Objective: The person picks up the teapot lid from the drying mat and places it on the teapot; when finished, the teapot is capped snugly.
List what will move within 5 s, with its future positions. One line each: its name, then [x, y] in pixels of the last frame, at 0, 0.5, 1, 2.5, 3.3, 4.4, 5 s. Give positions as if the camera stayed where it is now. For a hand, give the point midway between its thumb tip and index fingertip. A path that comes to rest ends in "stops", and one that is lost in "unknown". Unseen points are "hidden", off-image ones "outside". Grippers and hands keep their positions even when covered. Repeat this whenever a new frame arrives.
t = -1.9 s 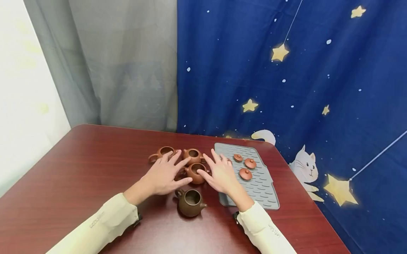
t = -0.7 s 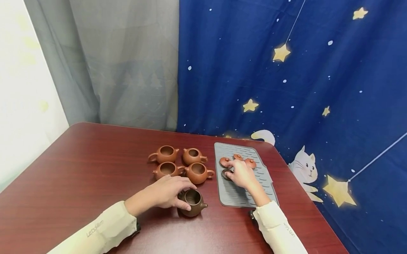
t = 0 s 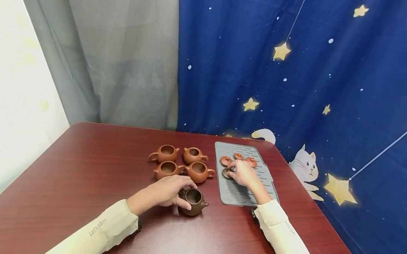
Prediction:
dark brown teapot lid: [228, 174] [228, 174] [226, 173] [206, 185] [196, 193] [193, 195] [192, 195]
right hand: [223, 172] [224, 173] [222, 172] [203, 185] [193, 192] [189, 194] unknown

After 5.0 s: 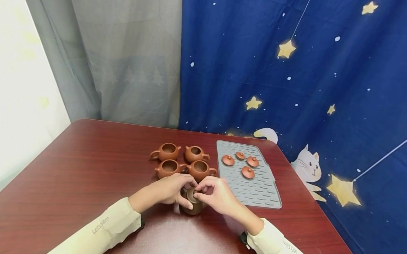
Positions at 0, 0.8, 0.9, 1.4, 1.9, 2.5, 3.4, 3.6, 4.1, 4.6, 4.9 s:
left hand: [191, 199] [190, 199] [191, 199] [190, 197] [183, 181] [169, 169] [163, 169] stops

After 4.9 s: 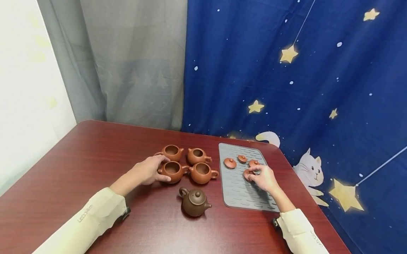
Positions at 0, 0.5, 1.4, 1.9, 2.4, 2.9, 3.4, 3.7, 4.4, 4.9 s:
reddish clay teapot lid: [250, 174] [250, 175] [249, 175] [245, 174] [241, 173] [235, 170] [231, 169] [229, 169] [222, 168] [214, 169]
right hand: [245, 173] [246, 174] [246, 173] [242, 171] [238, 170] [233, 168] [229, 167] [228, 167] [221, 166] [213, 166]

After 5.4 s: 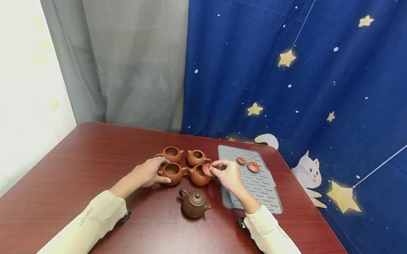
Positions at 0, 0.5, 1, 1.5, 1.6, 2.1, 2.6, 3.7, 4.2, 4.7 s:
reddish clay teapot lid: [209, 169] [203, 167] [197, 166] [193, 166] [192, 166] [187, 166] [183, 166] [176, 168] [173, 168] [172, 168]
right hand: [207, 167] [202, 165] [195, 164] [191, 164] [190, 164] [185, 164] [181, 164] [174, 166] [171, 165] [170, 165]

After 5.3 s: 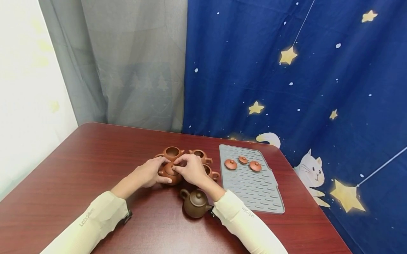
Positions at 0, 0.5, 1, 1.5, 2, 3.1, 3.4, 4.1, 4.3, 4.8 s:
left hand: [167, 172] [167, 172] [167, 173] [167, 172] [167, 172] [174, 171] [180, 172] [191, 174] stops
right hand: [170, 166] [170, 167] [170, 167] [170, 167] [171, 167] [184, 167] [189, 167] [199, 164] [204, 163] [211, 163]

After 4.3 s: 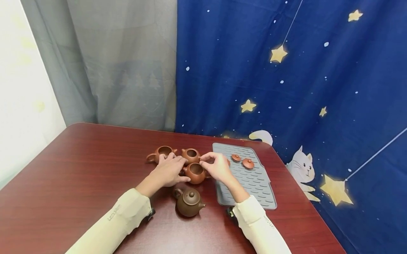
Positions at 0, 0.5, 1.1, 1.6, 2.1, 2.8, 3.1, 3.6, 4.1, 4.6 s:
reddish clay teapot lid: [227, 163] hidden hidden hidden [223, 162] [223, 165] [222, 165] [218, 165] [212, 164] [205, 166]
right hand: [196, 162] [204, 161] [209, 158] [213, 157] [219, 159] [220, 162] [219, 162] [215, 162] [210, 162] [202, 164]

